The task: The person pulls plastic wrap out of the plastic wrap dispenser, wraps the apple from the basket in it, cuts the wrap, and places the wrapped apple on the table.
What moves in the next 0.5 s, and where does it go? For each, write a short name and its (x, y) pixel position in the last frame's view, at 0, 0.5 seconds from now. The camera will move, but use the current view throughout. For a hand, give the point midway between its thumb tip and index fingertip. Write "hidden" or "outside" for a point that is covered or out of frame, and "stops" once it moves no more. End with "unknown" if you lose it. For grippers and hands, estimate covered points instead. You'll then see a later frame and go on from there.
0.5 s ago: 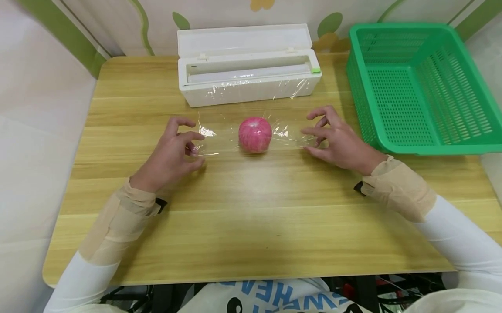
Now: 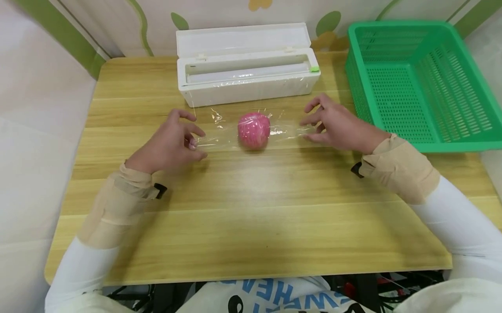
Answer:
clear plastic wrap sheet: (253, 124) (251, 114)
left hand: (202, 147) (205, 128)
right hand: (304, 131) (301, 116)

